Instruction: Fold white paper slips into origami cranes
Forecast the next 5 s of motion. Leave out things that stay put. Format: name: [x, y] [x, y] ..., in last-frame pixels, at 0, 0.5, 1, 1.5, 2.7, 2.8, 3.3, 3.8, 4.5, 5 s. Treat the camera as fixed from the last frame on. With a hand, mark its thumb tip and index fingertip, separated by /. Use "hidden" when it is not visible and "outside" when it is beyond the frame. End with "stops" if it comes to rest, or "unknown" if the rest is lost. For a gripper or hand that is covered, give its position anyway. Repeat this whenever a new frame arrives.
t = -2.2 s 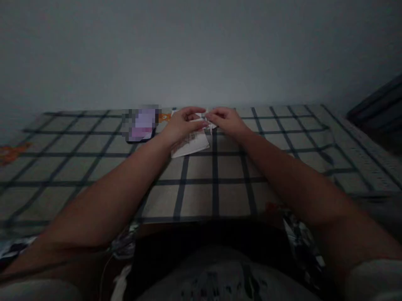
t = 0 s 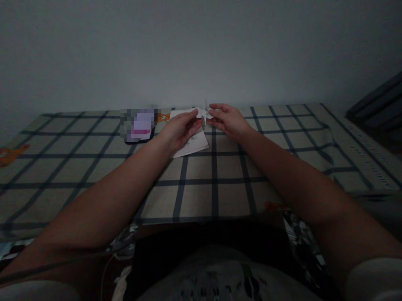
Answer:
white origami crane: [205, 114] [204, 109] [231, 96] [243, 107] [240, 109] stops
printed white paper slip: [190, 137] [190, 137] [190, 137] [190, 137] [190, 137] [186, 132] [185, 131] [186, 131] [185, 129] [184, 122]
narrow white paper strip: hidden hidden [227, 117] [227, 117] [219, 113] [213, 114] stops
left hand: [197, 110]/[196, 113] [194, 109]/[195, 109] [193, 106]/[205, 112] [195, 112]/[203, 116] [199, 128]/[200, 122] [201, 130]/[201, 123] [202, 130]/[202, 122] [192, 126]/[190, 119] [192, 125]/[193, 116] [197, 111]/[197, 114]
right hand: [208, 110]/[209, 107] [212, 104]/[211, 103] [236, 97]/[236, 95] [248, 109]/[246, 104] [218, 124]/[212, 124] [216, 125]/[210, 125] [215, 125]/[208, 124] [214, 124]/[207, 124] [194, 148]/[193, 146] [197, 131]/[202, 137]

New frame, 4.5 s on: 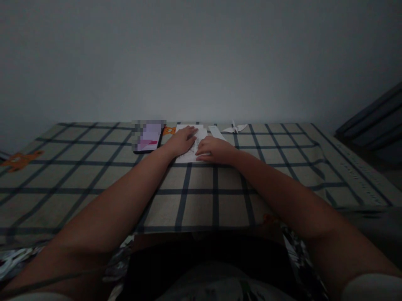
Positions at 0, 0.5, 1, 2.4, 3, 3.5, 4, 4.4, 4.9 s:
printed white paper slip: [193, 144] [198, 141] [199, 139] [206, 133] [206, 134] [207, 132] [210, 128] [214, 124] [213, 126]
left hand: [196, 138]/[197, 130] [203, 128]/[203, 129] [206, 135]/[203, 138] [197, 140]/[186, 135] [198, 140]/[187, 135] [198, 140]/[186, 134] [198, 140]/[186, 135] [198, 140]/[185, 135] [199, 142]/[198, 132]
right hand: [198, 159]/[196, 157] [201, 144]/[205, 149] [207, 136]/[208, 141] [215, 129]/[218, 135] [216, 129]/[219, 136] [218, 127]/[221, 134] [223, 123]/[226, 131] [228, 120]/[229, 127] [225, 121]/[227, 129]

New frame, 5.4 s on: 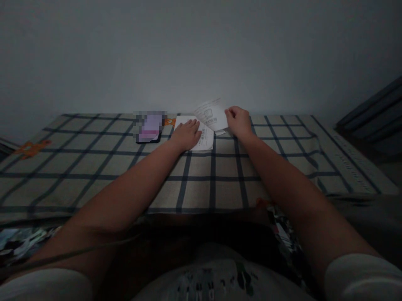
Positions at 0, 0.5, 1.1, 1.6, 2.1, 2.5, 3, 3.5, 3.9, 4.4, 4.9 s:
printed white paper slip: [212, 115] [223, 105] [218, 103] [216, 105] [214, 106] [212, 105] [213, 106] [211, 106] [211, 106] [210, 105] [200, 120]
left hand: [201, 131]/[199, 122] [204, 132]/[198, 122] [203, 130]/[199, 122] [196, 138]/[198, 131] [197, 148]/[196, 138] [199, 145]/[198, 136] [190, 145]/[189, 134] [190, 158]/[191, 147] [198, 144]/[199, 134] [188, 156]/[188, 143] [181, 104]/[197, 114]
right hand: [226, 110]/[226, 117] [242, 97]/[240, 106] [233, 101]/[231, 108] [230, 101]/[228, 110] [227, 103]/[226, 110] [225, 103]/[225, 110] [225, 103]/[224, 110] [222, 104]/[221, 111] [224, 104]/[222, 111] [222, 103]/[220, 111] [210, 122]/[205, 121]

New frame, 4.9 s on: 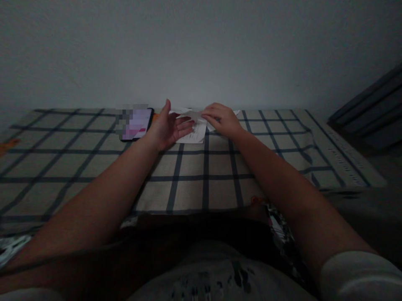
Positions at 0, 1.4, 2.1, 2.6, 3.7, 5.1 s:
printed white paper slip: [192, 115] [188, 118] [186, 116] [186, 115] [186, 114] [186, 106]
left hand: [170, 98]/[189, 109] [186, 111]/[190, 114] [190, 122]/[187, 113] [190, 121]/[186, 111] [181, 107]/[184, 111] [189, 110]/[188, 110]

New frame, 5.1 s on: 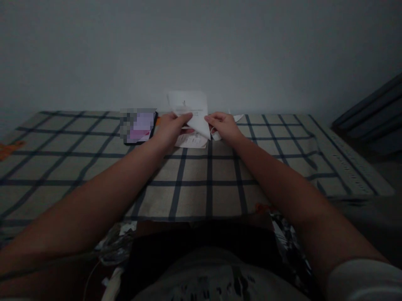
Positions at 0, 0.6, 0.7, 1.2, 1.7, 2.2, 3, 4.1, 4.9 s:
printed white paper slip: [191, 110] [186, 109] [186, 110] [187, 110] [180, 105] [178, 106] [180, 107] [193, 113] [192, 120]
left hand: [194, 115]/[193, 115] [193, 118]/[192, 118] [193, 118]/[191, 118] [197, 121]/[196, 122] [196, 121]/[194, 123] [195, 119]/[193, 121] [199, 123]/[195, 124] [202, 126]/[198, 133] [197, 120]/[194, 117]
right hand: [203, 118]/[206, 122] [201, 117]/[205, 126] [200, 121]/[204, 128] [202, 123]/[204, 128] [198, 127]/[203, 133] [199, 123]/[205, 134] [200, 129]/[203, 134] [203, 115]/[207, 123] [201, 120]/[206, 128]

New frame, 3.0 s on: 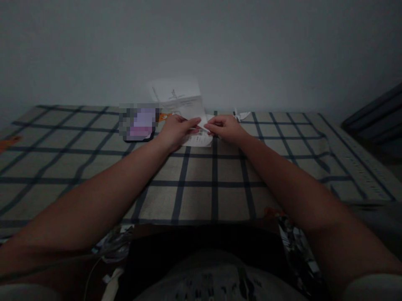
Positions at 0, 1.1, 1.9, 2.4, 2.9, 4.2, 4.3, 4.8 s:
printed white paper slip: [183, 101] [196, 108] [196, 116] [197, 115] [201, 115] [200, 113] stops
left hand: [203, 120]/[199, 120] [207, 123]/[202, 130] [202, 116]/[198, 112] [198, 111]/[195, 114] [191, 104]/[187, 117] [198, 113]/[194, 123] [200, 115]/[196, 124] [200, 116]/[197, 124]
right hand: [203, 126]/[207, 131] [208, 111]/[211, 119] [205, 116]/[211, 125] [207, 116]/[212, 122] [210, 114]/[216, 122] [212, 108]/[216, 115] [213, 107]/[216, 114] [208, 115]/[213, 120]

